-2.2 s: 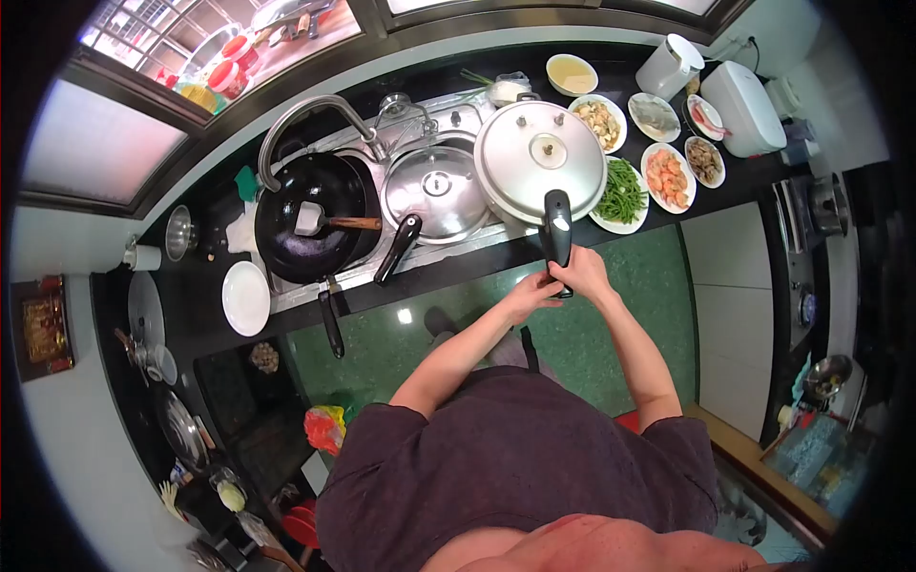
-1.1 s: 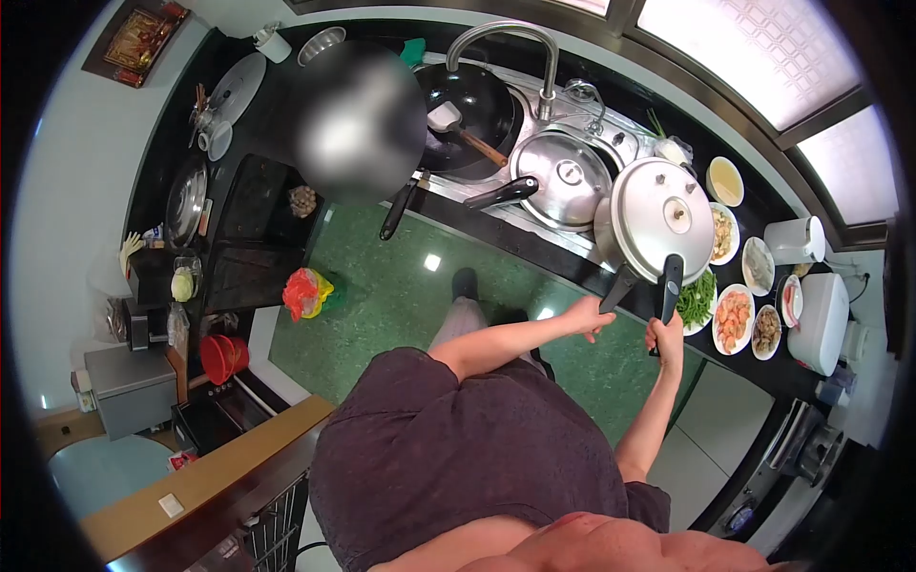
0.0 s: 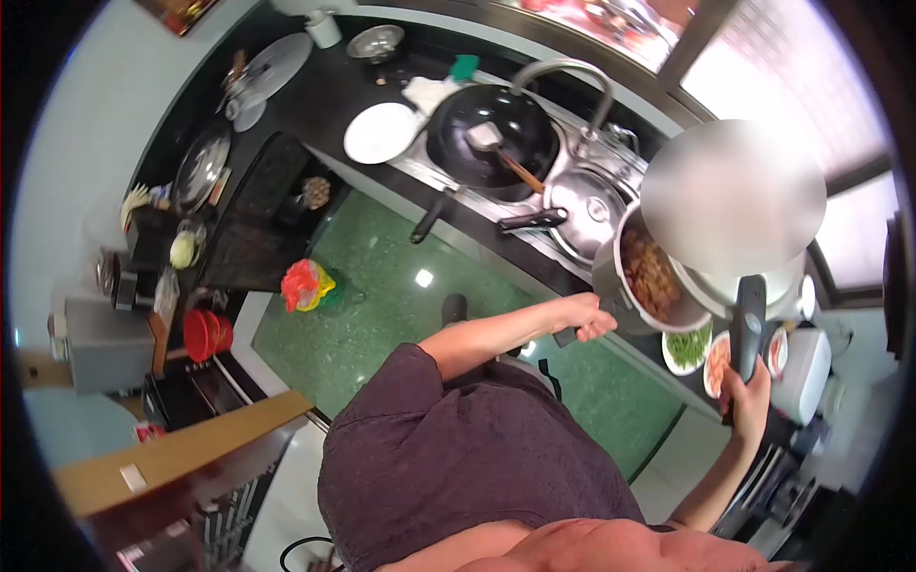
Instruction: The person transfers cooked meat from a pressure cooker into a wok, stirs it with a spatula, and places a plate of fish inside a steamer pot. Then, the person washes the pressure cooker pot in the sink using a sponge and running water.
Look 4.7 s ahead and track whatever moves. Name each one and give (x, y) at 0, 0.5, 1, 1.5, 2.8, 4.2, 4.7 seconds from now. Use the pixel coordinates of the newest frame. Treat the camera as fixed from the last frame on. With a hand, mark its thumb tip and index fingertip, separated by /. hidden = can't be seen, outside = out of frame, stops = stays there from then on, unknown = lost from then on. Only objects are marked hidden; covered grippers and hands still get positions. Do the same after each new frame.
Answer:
pressure cooker lid: (737, 250) outside (305, 78) (300, 87) (309, 86) stops
pressure cooker pot: (647, 272) (416, 177) (237, 150) (229, 157) (337, 78) (468, 89) (473, 88)
left hand: (614, 326)/(598, 326) (380, 276)/(377, 283) (233, 212)/(232, 216) (216, 211)/(222, 215) (289, 127)/(289, 137) (424, 125)/(416, 122) (420, 127)/(418, 120)
right hand: (730, 372)/(733, 359) (562, 85)/(570, 44) (355, 91)/(354, 80) (339, 101)/(336, 89) (418, 49)/(424, 57) (534, 167)/(540, 166) (530, 172)/(534, 172)

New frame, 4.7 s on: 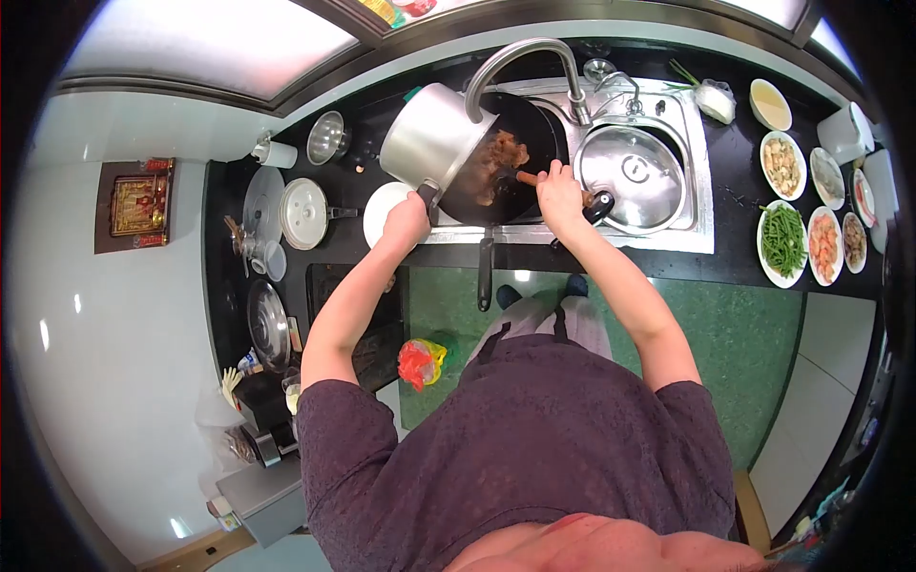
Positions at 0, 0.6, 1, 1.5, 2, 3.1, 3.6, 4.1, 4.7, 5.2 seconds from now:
pressure cooker pot: (437, 139) (417, 144) (408, 146) (382, 145) (386, 132) (382, 152) (370, 144) stops
wooden-handled metal spatula: (525, 177) (527, 180) (528, 176) (540, 163) (540, 167) (429, 134) (408, 125) (392, 157) (388, 121) (409, 138)
left hand: (419, 212)/(411, 205) (412, 225)/(402, 218) (410, 226)/(397, 221) (391, 232)/(371, 220) (388, 232)/(370, 219) (379, 239)/(376, 233) (359, 229)/(357, 224) (366, 231)/(364, 225) (365, 237)/(365, 227) (372, 232)/(361, 221)
right hand: (547, 185)/(550, 181) (550, 186)/(555, 184) (552, 184)/(558, 180) (564, 177)/(568, 170) (566, 180)/(570, 174) (452, 156)/(449, 140) (435, 151)/(428, 127) (408, 175)/(408, 156) (414, 145)/(399, 119) (424, 157)/(421, 139)

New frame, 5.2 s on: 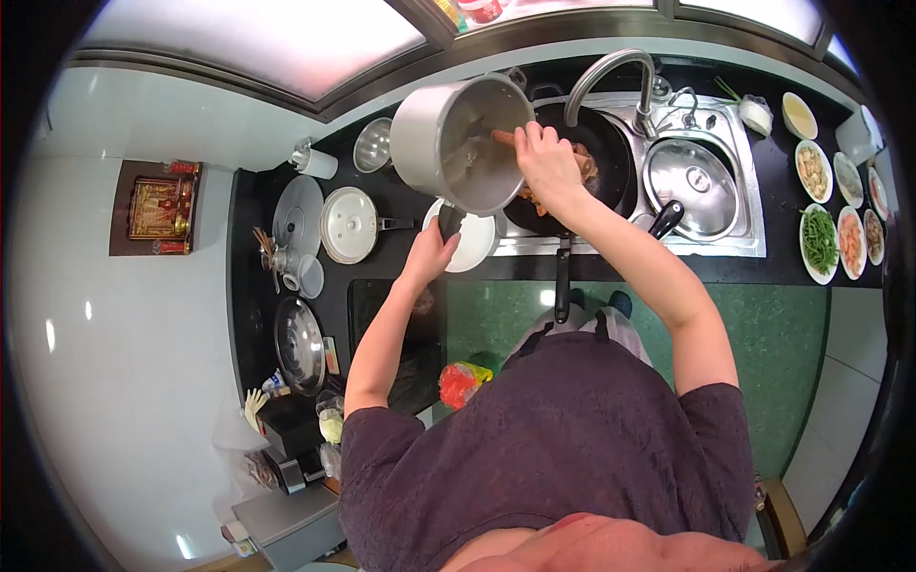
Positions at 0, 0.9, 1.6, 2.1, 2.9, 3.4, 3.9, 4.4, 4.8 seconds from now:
pressure cooker pot: (461, 143) (459, 135) (453, 116) (460, 109) (447, 118) (392, 164) (355, 252) (373, 277) (375, 263)
black wok: (575, 169) (575, 169) (575, 169) (575, 169) (575, 169) (575, 169) (559, 171) (557, 172) (557, 180)
wooden-handled metal spatula: (501, 137) (513, 134) (528, 120) (552, 130) (591, 170) (578, 192) stops
left hand: (459, 235)/(443, 223) (465, 224)/(446, 209) (452, 221)/(434, 202) (454, 222)/(436, 202) (456, 207)/(443, 204) (380, 223)/(391, 223) (360, 304)/(366, 301) (393, 321)/(397, 317) (402, 301)/(404, 299)
right hand: (530, 154)/(528, 135) (541, 143)/(542, 129) (560, 131)/(558, 120) (587, 144)/(586, 135) (616, 190)/(614, 168) (594, 223)/(594, 206) (554, 263)/(555, 271) (557, 264)/(566, 269) (569, 282)/(579, 292)

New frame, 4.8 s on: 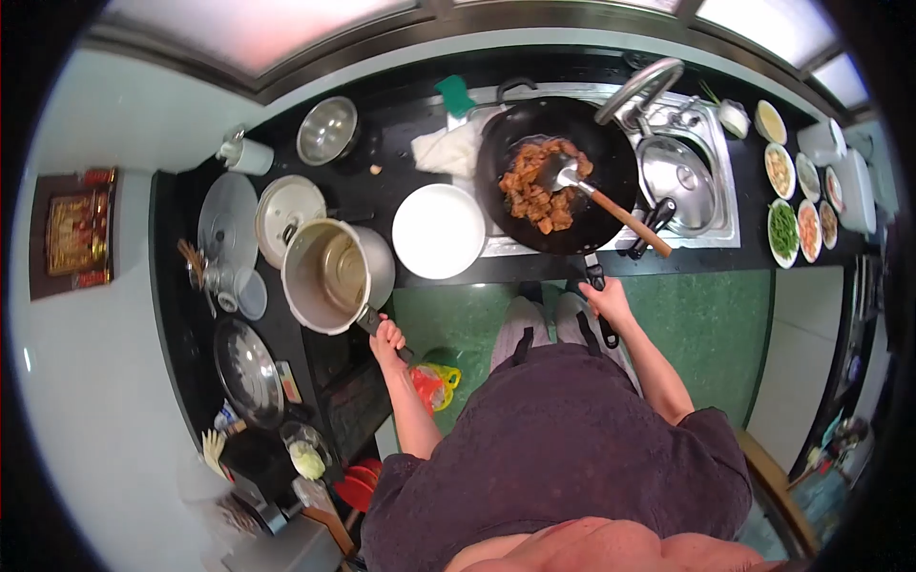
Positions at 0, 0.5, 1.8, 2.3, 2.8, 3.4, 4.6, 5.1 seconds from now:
black wok: (555, 174) (618, 239) (863, 381) (866, 370) (860, 366) stops
wooden-handled metal spatula: (601, 200) (601, 200) (601, 200) (601, 200) (601, 200) (858, 386) stops
left hand: (383, 321)/(384, 317) (382, 357)/(397, 348) (767, 309)/(760, 307) (784, 322)/(779, 320) (849, 350)/(847, 346) (851, 388)/(849, 386) stops
right hand: (581, 285)/(590, 294) (653, 374)/(657, 373) (850, 400)/(844, 407) (858, 381)/(854, 387) (854, 378)/(850, 378) (848, 400)/(855, 396) (859, 392)/(861, 387) (859, 403)/(865, 392)

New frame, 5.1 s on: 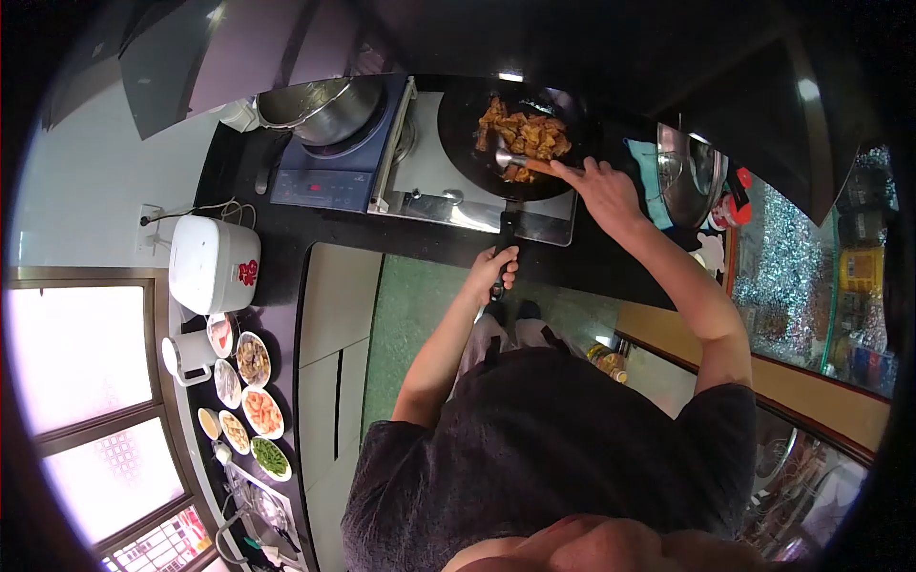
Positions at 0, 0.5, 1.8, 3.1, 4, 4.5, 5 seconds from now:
black wok: (517, 137) (515, 138) (514, 135) (513, 137) (494, 133) stops
wooden-handled metal spatula: (538, 166) (541, 121) (569, 108) (564, 118) (560, 129) (521, 154) (572, 175)
left hand: (516, 248)/(511, 258) (516, 249)/(511, 258) (517, 249)/(511, 258) (516, 249)/(513, 256) (471, 268)/(477, 267) (268, 388)/(271, 382) (233, 352)/(235, 350)
right hand: (592, 182)/(558, 159) (556, 135)/(548, 108) (582, 129)/(581, 111) (576, 140)/(576, 120) (579, 167)/(568, 138) (499, 199)/(481, 171) (278, 306)/(266, 293)

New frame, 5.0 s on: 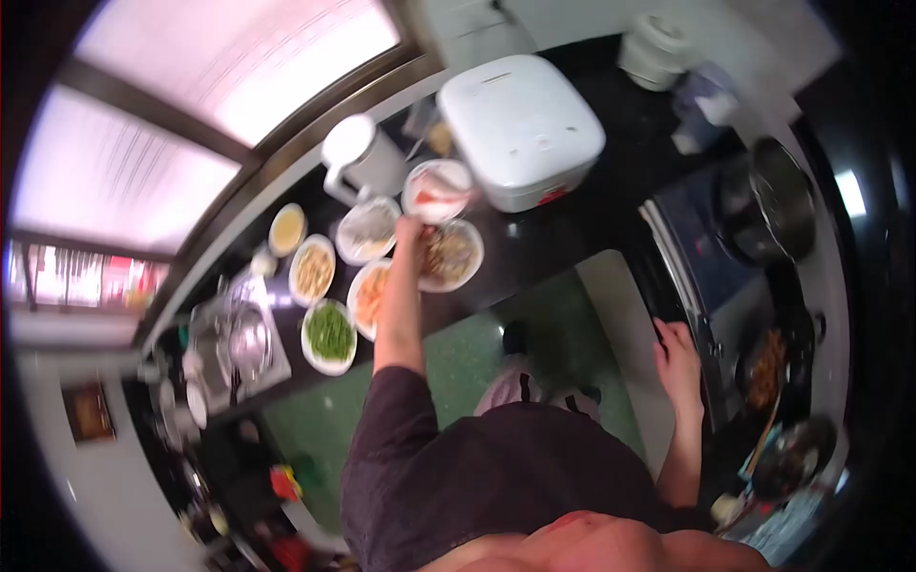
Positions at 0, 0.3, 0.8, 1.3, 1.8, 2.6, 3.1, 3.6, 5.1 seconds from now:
plate of red fish: (438, 190) (423, 202) (514, 215) (755, 183) (752, 202) hidden hidden hidden hidden
steel lid with black handle: (248, 343) (248, 343) (248, 343) (248, 343) (248, 343) (248, 343) (248, 345) (245, 350) (798, 198)
left hand: (420, 218)/(425, 219) (402, 229)/(402, 222) (459, 216)/(458, 219) (752, 147)/(746, 156) (662, 171)/(657, 167) (287, 402)/(288, 398) (235, 390)/(226, 385) (233, 397)/(233, 395) (780, 275)/(776, 270)
right hand: (660, 346)/(660, 322) (627, 318)/(627, 296) (629, 222)/(613, 208) (803, 198)/(790, 195) (818, 243)/(812, 242) (661, 164)/(646, 152) (361, 343)/(367, 332) (392, 356)/(399, 346) (640, 436)/(641, 421)

